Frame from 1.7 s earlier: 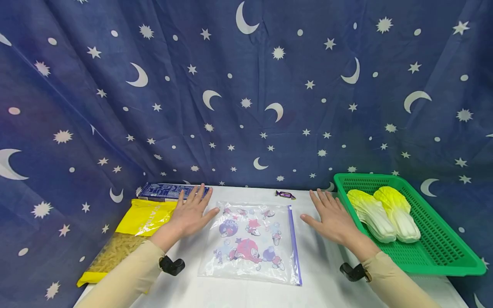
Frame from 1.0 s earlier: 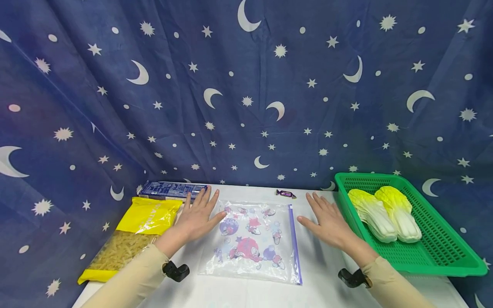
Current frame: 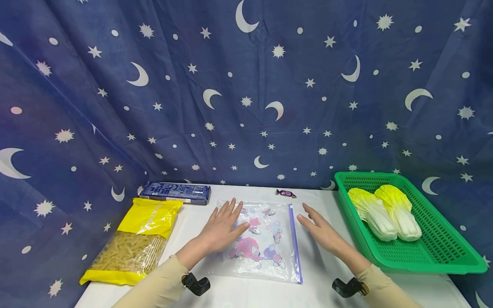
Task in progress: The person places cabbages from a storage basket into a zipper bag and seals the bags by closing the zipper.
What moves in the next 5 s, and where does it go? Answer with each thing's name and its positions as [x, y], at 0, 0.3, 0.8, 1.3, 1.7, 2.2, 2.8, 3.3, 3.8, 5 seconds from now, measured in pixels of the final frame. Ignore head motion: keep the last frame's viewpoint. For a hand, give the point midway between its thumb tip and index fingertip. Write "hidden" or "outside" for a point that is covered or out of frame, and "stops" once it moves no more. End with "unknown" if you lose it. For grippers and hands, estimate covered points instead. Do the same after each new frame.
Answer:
right hand: [301, 209] [301, 211] [303, 220] [303, 225] [303, 228] [304, 230] [302, 229] [293, 224] [292, 228] [292, 222]

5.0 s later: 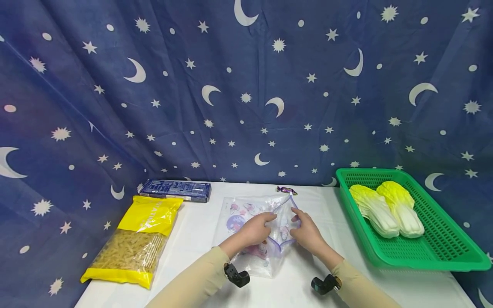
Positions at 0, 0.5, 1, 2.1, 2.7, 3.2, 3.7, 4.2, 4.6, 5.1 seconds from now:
left hand: [272, 223] [260, 214] [262, 218] [253, 215] [258, 213] [254, 211] stops
right hand: [292, 220] [296, 219] [289, 217] [287, 218] [287, 212] [287, 215] [283, 214] [285, 216] stops

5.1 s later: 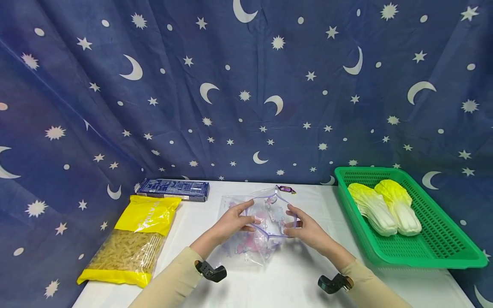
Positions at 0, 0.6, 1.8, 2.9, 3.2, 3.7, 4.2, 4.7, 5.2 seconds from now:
right hand: [285, 218] [296, 209] [370, 183] [379, 207] [377, 209] [375, 211] [379, 210] [376, 210] [375, 210]

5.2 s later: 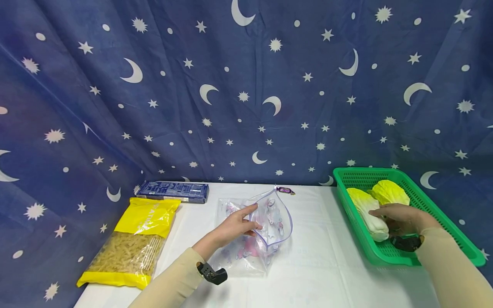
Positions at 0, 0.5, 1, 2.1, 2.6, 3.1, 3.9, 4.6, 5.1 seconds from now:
napa cabbage: [368, 214] [367, 214] [366, 213] [366, 211] [369, 203] [380, 190] [347, 176] [313, 189] [295, 198]
right hand: [373, 211] [372, 213] [370, 213] [372, 207] [377, 200] [390, 188] [357, 175] [322, 186] [303, 194]

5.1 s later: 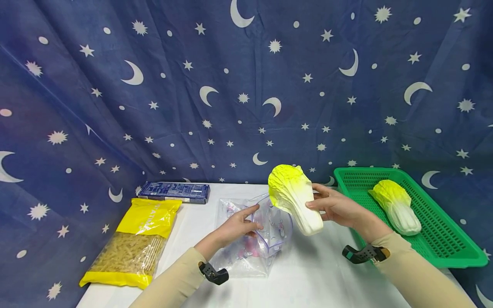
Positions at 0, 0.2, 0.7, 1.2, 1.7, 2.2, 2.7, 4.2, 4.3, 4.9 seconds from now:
napa cabbage: [295, 198] [290, 202] [284, 211] [286, 218] [292, 224] [291, 226] [288, 224] [283, 222] [283, 221] [283, 217]
left hand: [260, 215] [260, 215] [259, 214] [260, 215] [259, 213] [262, 209] [267, 212] [272, 218] [271, 218] [270, 221]
right hand: [303, 194] [298, 198] [291, 206] [291, 214] [294, 222] [290, 225] [287, 220] [284, 217] [285, 217] [290, 213]

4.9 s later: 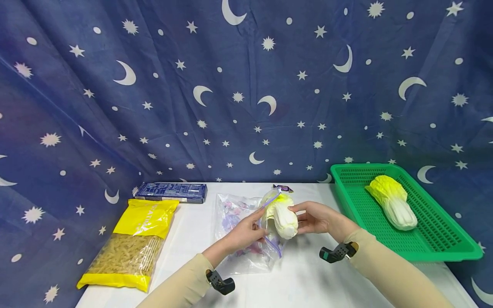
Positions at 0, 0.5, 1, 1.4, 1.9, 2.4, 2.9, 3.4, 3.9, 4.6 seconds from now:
clear printed zipper bag with purple zip: [249, 233] [249, 233] [252, 229] [250, 232] [251, 230] [255, 228] [255, 228] [255, 227] [255, 227] [258, 226]
napa cabbage: [280, 215] [279, 213] [278, 215] [276, 217] [277, 216] [279, 214] [279, 214] [275, 214] [272, 213] [270, 209]
left hand: [266, 220] [265, 219] [268, 218] [267, 219] [267, 218] [271, 215] [269, 214] [264, 213] [260, 208] [254, 200]

